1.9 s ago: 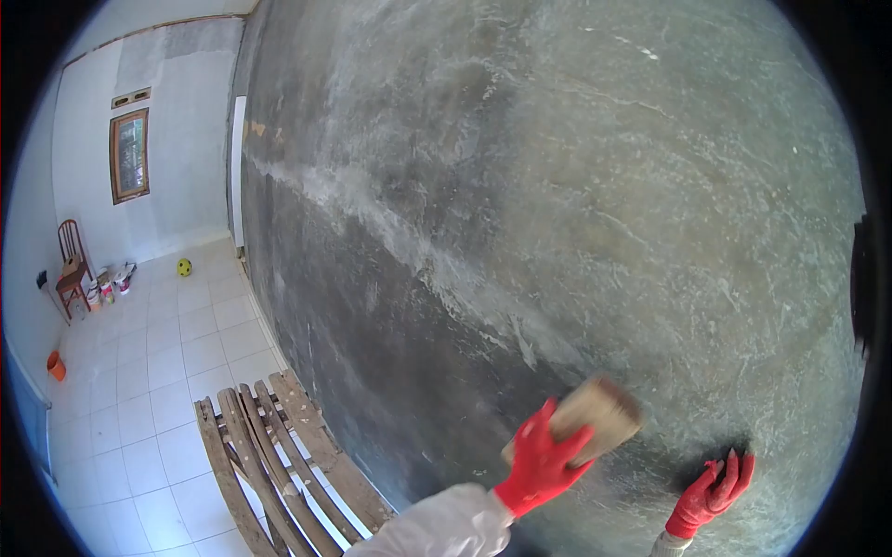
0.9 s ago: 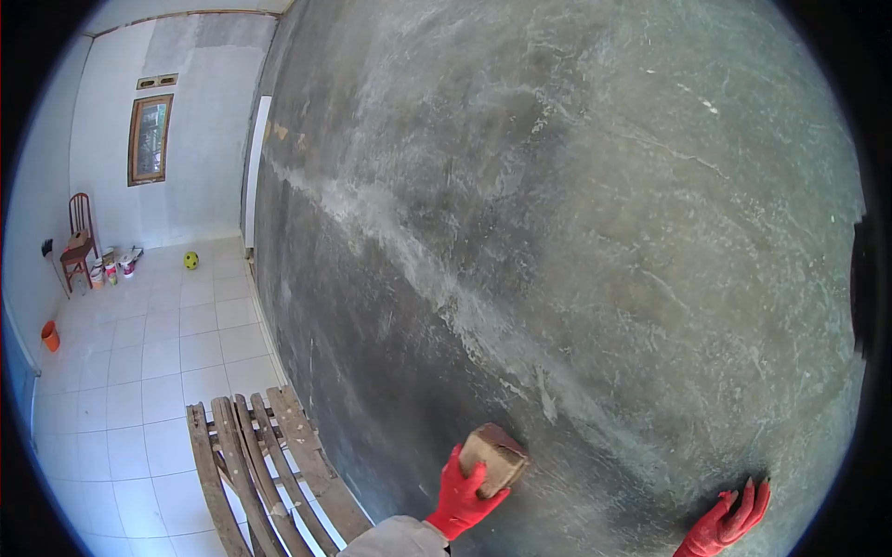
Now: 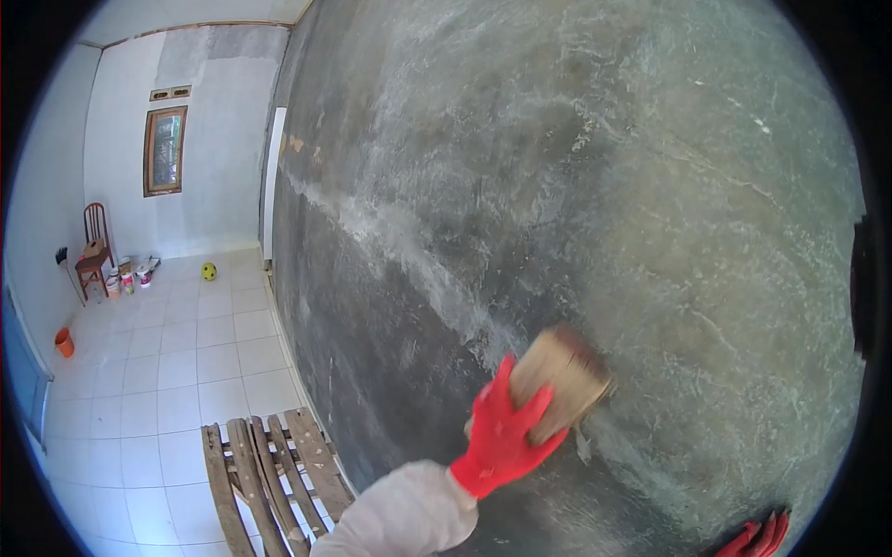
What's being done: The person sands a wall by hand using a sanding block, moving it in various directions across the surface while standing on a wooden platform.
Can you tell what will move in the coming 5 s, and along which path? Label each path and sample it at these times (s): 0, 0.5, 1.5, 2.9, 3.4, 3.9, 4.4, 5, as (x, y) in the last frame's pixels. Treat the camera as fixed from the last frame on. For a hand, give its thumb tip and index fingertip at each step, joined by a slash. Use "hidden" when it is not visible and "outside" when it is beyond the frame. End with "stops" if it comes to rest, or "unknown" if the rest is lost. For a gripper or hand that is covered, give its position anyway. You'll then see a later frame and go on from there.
wooden sanding block: (548, 389) (508, 422) (451, 364) (387, 366) (473, 383) (573, 430) (711, 536) hidden
left hand: (555, 430)/(544, 388) (522, 452)/(506, 417) (467, 393)/(446, 352) (403, 364)/(374, 333) (490, 412)/(463, 360) (575, 447)/(566, 405) outside/(722, 533) outside/(716, 556)

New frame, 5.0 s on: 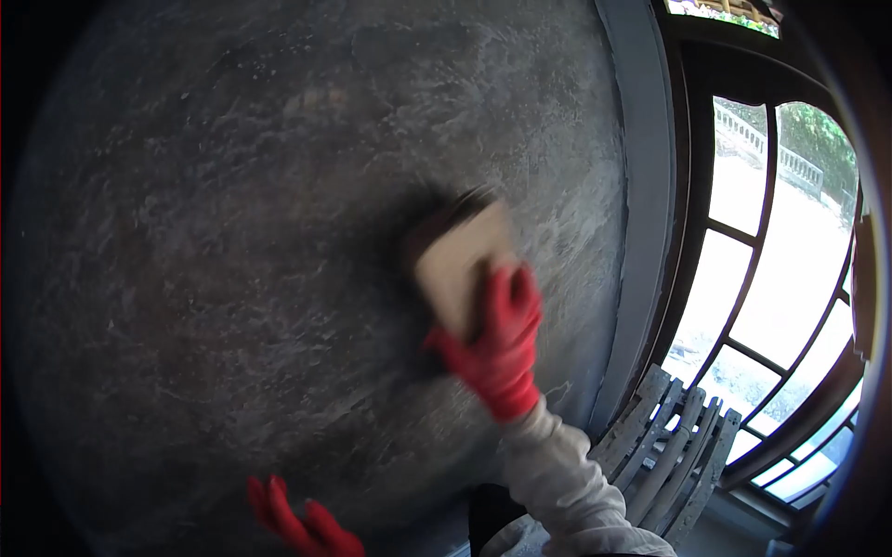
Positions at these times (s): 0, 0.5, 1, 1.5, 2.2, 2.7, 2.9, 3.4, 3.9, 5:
wooden sanding block: (467, 274) (497, 191) (549, 271) (582, 331) (483, 328) (445, 203) (482, 228) (441, 434) (337, 371) (185, 371)
left hand: (307, 503)/(266, 481) (263, 487)/(217, 472) (248, 478)/(201, 467) (236, 473)/(194, 462) (247, 478)/(200, 466) (261, 508)/(215, 491) (266, 528)/(219, 509) outside/(233, 538) outside outside
right hand: (438, 336)/(490, 274) (459, 257)/(520, 178) (515, 311)/(566, 260) (577, 314)/(604, 303) (452, 370)/(498, 310) (414, 216)/(473, 134) (450, 228)/(510, 156) (420, 442)/(443, 413) (323, 412)/(332, 356) (200, 425)/(161, 357)

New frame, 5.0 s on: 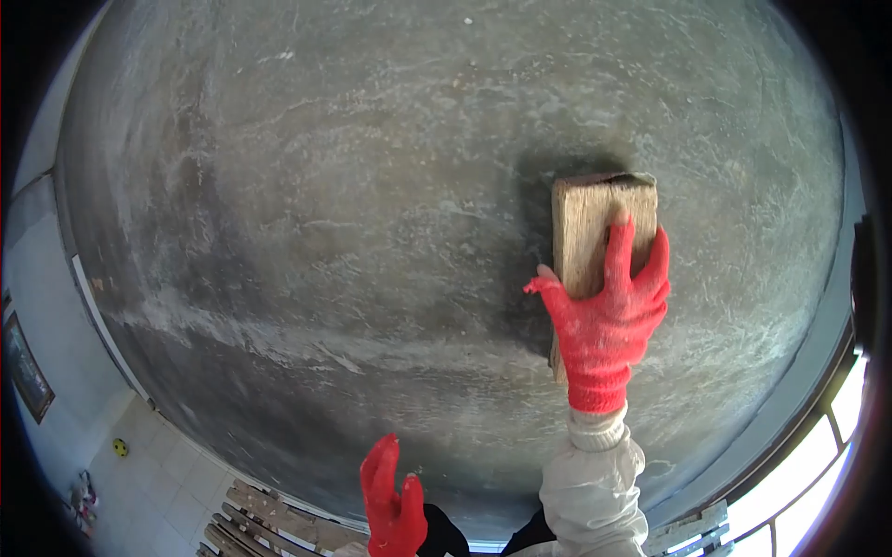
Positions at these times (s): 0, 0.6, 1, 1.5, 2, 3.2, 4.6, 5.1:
wooden sanding block: (602, 258) (559, 266) (505, 406) (483, 445) (471, 351) (444, 327) (377, 426) (337, 340)
left hand: (409, 477)/(394, 442) (396, 471)/(377, 436) (400, 476)/(383, 441) (457, 498)/(435, 471) (458, 389)/(454, 368) (473, 364)/(430, 331) (409, 431)/(366, 416) (377, 366)/(320, 341)
right hand: (535, 301)/(615, 237) (493, 317)/(569, 243) (467, 433)/(510, 396) (458, 461)/(480, 430) (470, 390)/(486, 338) (588, 441)/(594, 419) (549, 457)/(551, 439) (536, 448)/(536, 429)

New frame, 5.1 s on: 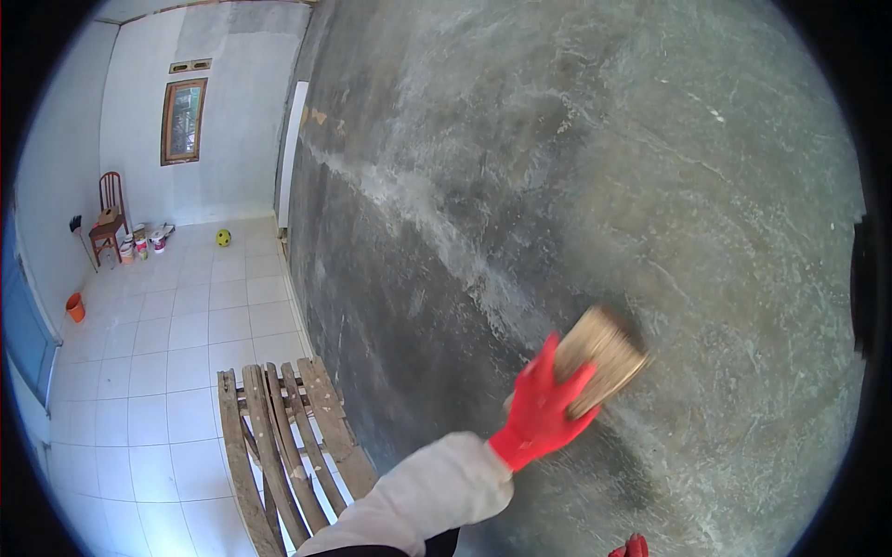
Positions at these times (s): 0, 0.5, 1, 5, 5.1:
wooden sanding block: (590, 365) (584, 302) (525, 350) (501, 308) (473, 340)
left hand: (590, 406)/(589, 360) (590, 353)/(579, 296) (541, 383)/(520, 338) (508, 349)/(484, 295) (485, 370)/(457, 324)
right hand: (623, 550)/(634, 537) (640, 534)/(653, 522) (660, 513)/(670, 503) (645, 500)/(665, 498) (646, 499)/(665, 498)

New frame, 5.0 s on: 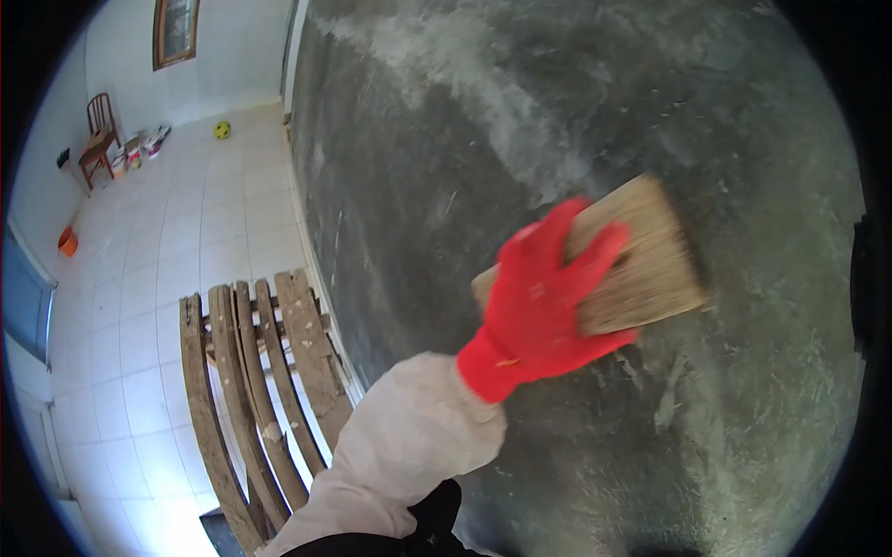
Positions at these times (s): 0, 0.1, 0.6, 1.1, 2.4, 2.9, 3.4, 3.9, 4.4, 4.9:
wooden sanding block: (606, 265) (533, 297) (669, 274) (673, 484) outside hidden hidden hidden outside hidden
left hand: (594, 332)/(590, 236) (540, 343)/(514, 270) (650, 340)/(676, 242) (673, 533)/(692, 472) (747, 526)/(779, 505) (742, 528)/(774, 508) (740, 531)/(769, 509) (738, 546)/(771, 528) unknown
right hand: outside/(698, 556) outside/(698, 556) (674, 554)/(693, 556) (568, 534)/(629, 539) outside unknown

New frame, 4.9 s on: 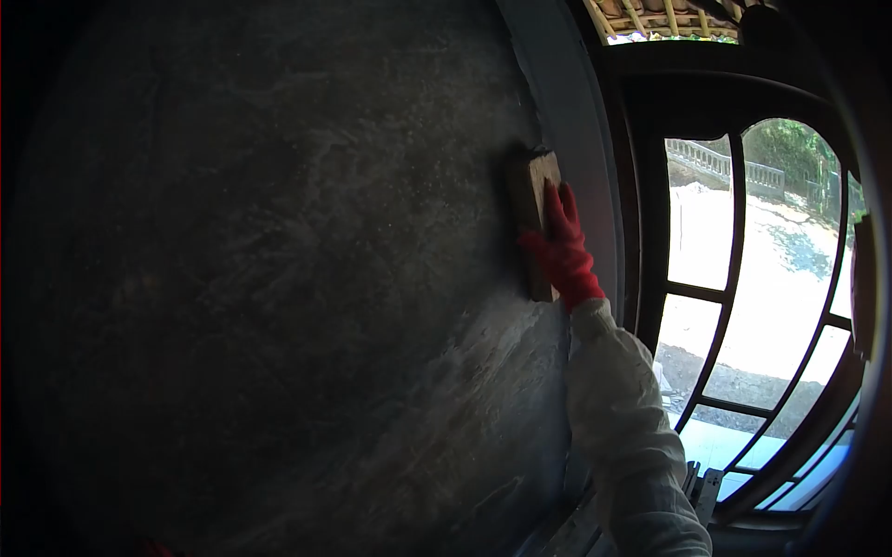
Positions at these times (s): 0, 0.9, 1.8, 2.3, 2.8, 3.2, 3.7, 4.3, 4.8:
wooden sanding block: (541, 220) (571, 327) (562, 369) (564, 314) (547, 199) (559, 380) (563, 309) (534, 266) (528, 309)
right hand: (520, 242)/(552, 188) (552, 338)/(580, 302) (548, 371)/(576, 339) (546, 330)/(577, 295) (534, 206)/(561, 165) (547, 383)/(575, 352) (547, 322)/(573, 284) (516, 289)/(546, 241) (511, 332)/(541, 284)

